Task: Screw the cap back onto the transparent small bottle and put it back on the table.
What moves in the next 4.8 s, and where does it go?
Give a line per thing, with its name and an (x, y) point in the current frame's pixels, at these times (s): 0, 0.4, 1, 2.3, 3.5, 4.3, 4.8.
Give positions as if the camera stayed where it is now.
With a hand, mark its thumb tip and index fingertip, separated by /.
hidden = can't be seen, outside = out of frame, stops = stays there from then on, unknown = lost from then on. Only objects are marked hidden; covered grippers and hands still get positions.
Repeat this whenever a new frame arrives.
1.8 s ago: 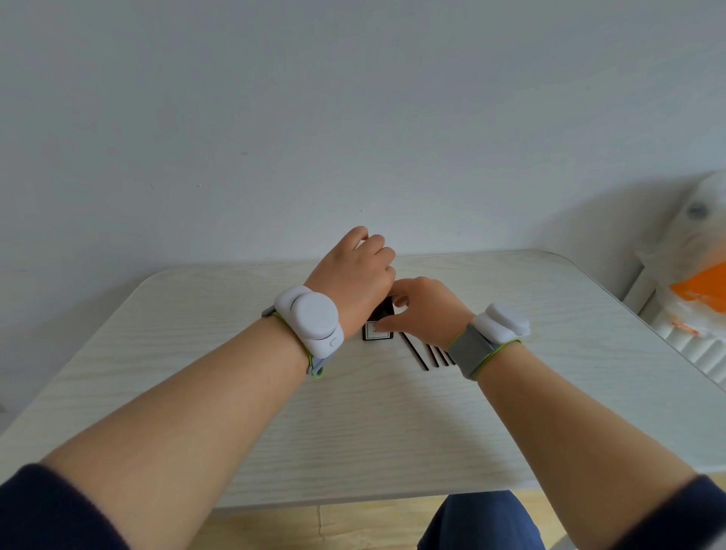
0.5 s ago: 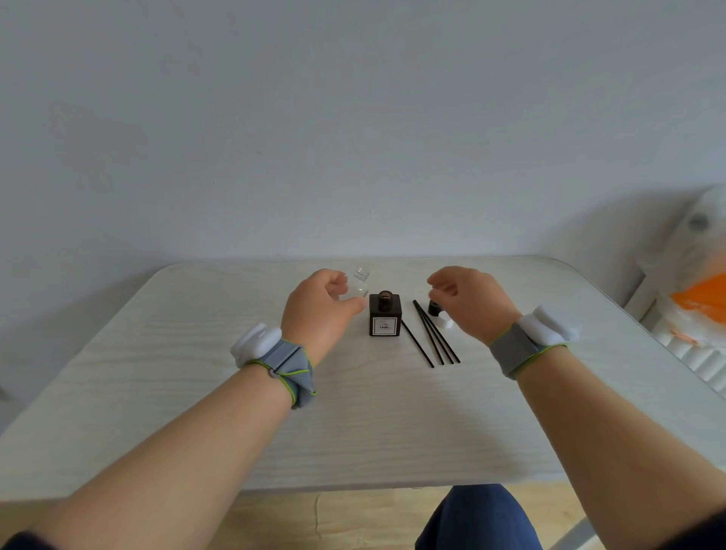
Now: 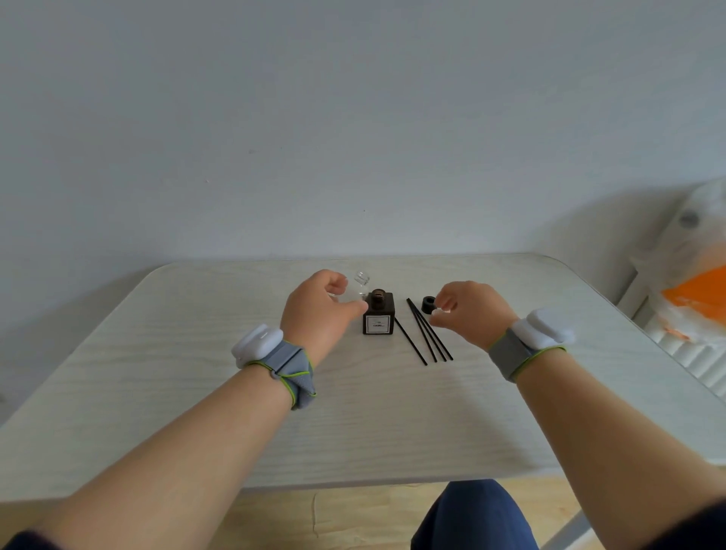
small transparent bottle: (349, 293) (352, 292) (356, 291) (362, 291) (363, 289) (366, 289) (385, 256)
small white cap: (439, 314) (432, 299) (379, 275) (381, 283) (382, 282) (378, 285) (410, 242)
left hand: (365, 300)/(349, 281) (364, 303)/(350, 280) (368, 303)/(360, 276) (377, 306)/(371, 272) (378, 302)/(366, 271) (371, 301)/(358, 275) (374, 298)/(349, 259)
right hand: (433, 315)/(435, 307) (430, 291)/(425, 288) (389, 278)/(376, 265) (381, 272)/(386, 289) (375, 264)/(395, 295) (375, 272)/(377, 283) (409, 234)/(409, 228)

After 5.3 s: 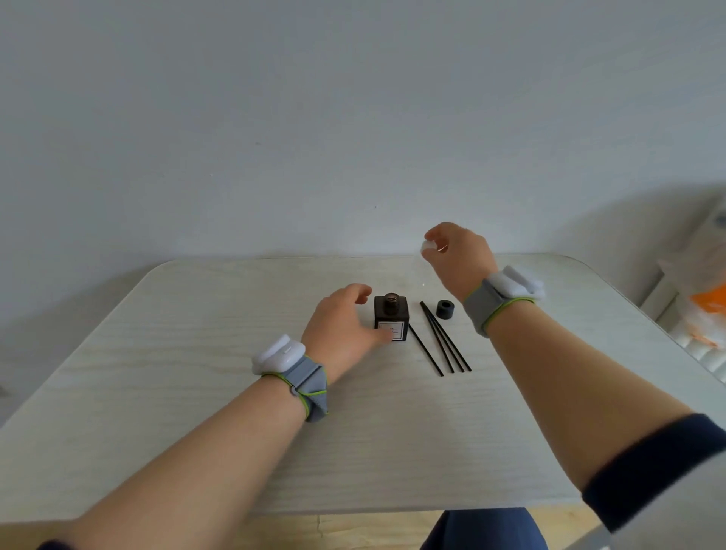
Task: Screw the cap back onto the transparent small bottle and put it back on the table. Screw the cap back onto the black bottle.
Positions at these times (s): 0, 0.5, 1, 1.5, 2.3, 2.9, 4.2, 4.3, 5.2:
black ring cap: (445, 310) (445, 310) (445, 310) (447, 305) (423, 282) (393, 294) stops
left hand: (391, 329)/(371, 284) (399, 325)/(377, 281) (399, 326)/(383, 288) stops
right hand: (431, 237)/(427, 234) (426, 245)/(423, 232) (466, 270)/(443, 267) (444, 305)/(434, 290) (424, 283)/(415, 270) (399, 293)/(379, 280) (391, 293)/(383, 287) (384, 290)/(390, 286) (395, 292)/(376, 287)

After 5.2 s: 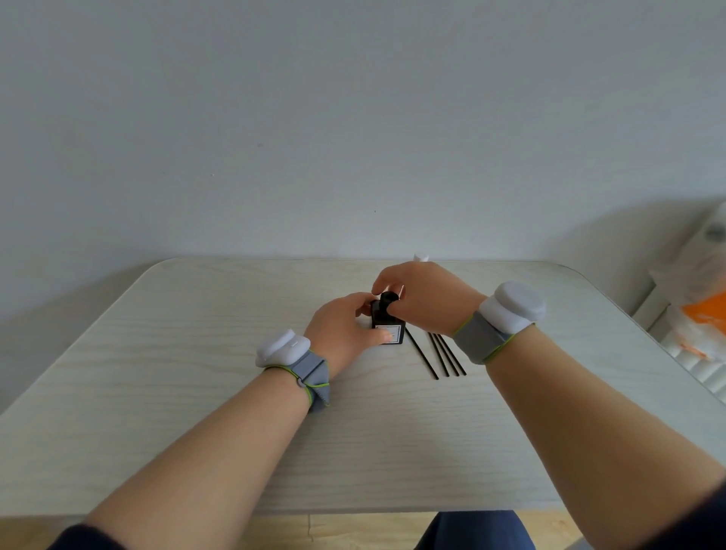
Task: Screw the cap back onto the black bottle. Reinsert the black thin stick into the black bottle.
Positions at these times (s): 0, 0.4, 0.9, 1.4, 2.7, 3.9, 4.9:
right hand: (393, 295)/(373, 290) (368, 292)/(401, 294) (386, 298)/(381, 293) (395, 298)/(374, 286) (390, 299)/(377, 282) (375, 294)/(395, 290) (447, 335)/(453, 332)

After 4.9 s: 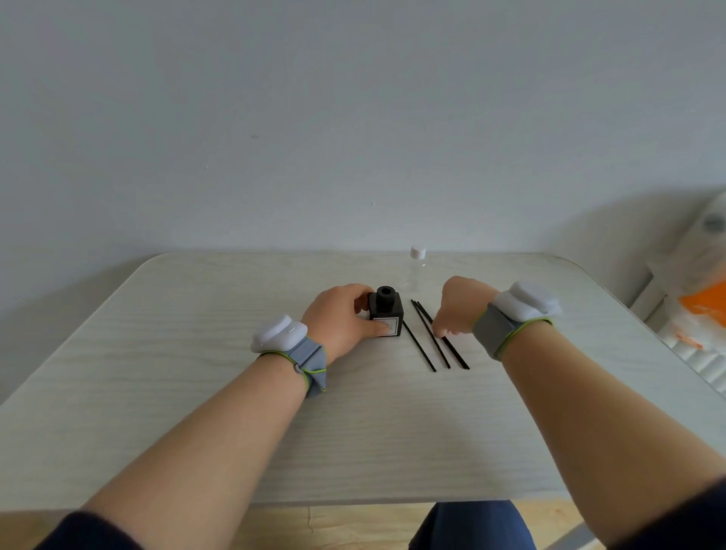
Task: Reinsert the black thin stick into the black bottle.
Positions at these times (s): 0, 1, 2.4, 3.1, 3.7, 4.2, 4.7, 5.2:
pair of thin black sticks: (441, 336) (434, 292) (387, 260) stops
pair of thin black sticks: (425, 342) (425, 342) (425, 342) (435, 335) (439, 337) (431, 330) (415, 238) (389, 243)
right hand: (444, 327)/(451, 324) (425, 285)/(438, 286) (414, 266)/(417, 275) (430, 336)/(447, 328) (447, 339)/(456, 339) (436, 334)/(443, 324) (413, 254)/(417, 258) (386, 267)/(394, 271)

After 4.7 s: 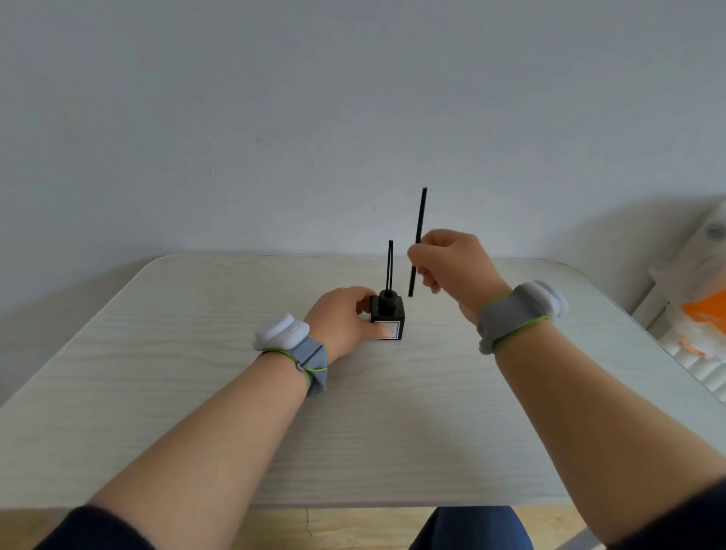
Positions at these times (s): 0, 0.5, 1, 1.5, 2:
pair of thin black sticks: (417, 243) (392, 247) (377, 265) stops
right hand: (416, 258)/(419, 262) (389, 271)/(396, 275) (409, 290)/(403, 290) (393, 259)/(376, 219) (417, 286)/(409, 269)

